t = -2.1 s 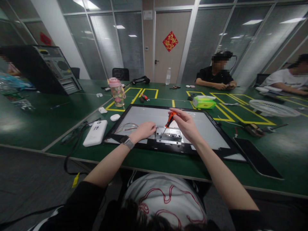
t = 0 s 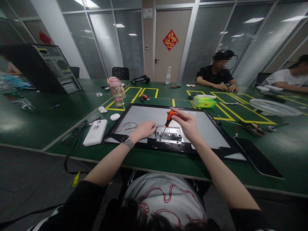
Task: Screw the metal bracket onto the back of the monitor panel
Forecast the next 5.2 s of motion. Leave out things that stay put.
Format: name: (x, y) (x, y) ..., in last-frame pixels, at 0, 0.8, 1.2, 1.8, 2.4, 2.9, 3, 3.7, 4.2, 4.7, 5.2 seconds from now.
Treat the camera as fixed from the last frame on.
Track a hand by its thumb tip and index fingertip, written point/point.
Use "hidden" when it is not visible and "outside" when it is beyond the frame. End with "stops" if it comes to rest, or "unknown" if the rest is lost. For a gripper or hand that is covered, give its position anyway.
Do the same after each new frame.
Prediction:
right hand: (172, 117)/(171, 109) (172, 116)/(169, 111) (176, 113)/(172, 110) (176, 114)/(174, 112) (174, 114)/(170, 108) stops

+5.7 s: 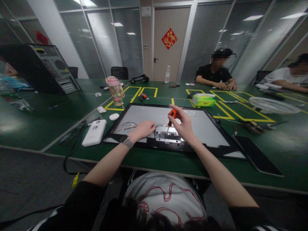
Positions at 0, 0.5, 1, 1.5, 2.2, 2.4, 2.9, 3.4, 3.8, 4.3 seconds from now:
orange and black screwdriver: (170, 121) (187, 116) (184, 121) stops
left hand: (155, 126)/(153, 130) (157, 123)/(155, 126) (160, 126)/(158, 129) (152, 125)/(157, 125) stops
right hand: (170, 117)/(169, 106) (190, 108)/(195, 101) (185, 114)/(188, 106) (182, 118)/(181, 109) (190, 113)/(188, 112) (190, 112)/(185, 109) (190, 112)/(185, 108) (191, 112)/(186, 109) (191, 112)/(188, 109) (189, 113)/(186, 109)

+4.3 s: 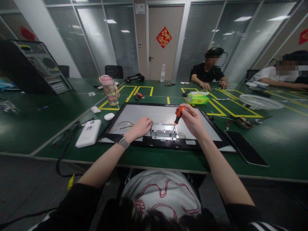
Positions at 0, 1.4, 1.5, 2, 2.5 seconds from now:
left hand: (150, 125)/(153, 125) (150, 125)/(153, 123) (152, 126)/(154, 121) (151, 148)/(159, 122) (152, 146)/(159, 122)

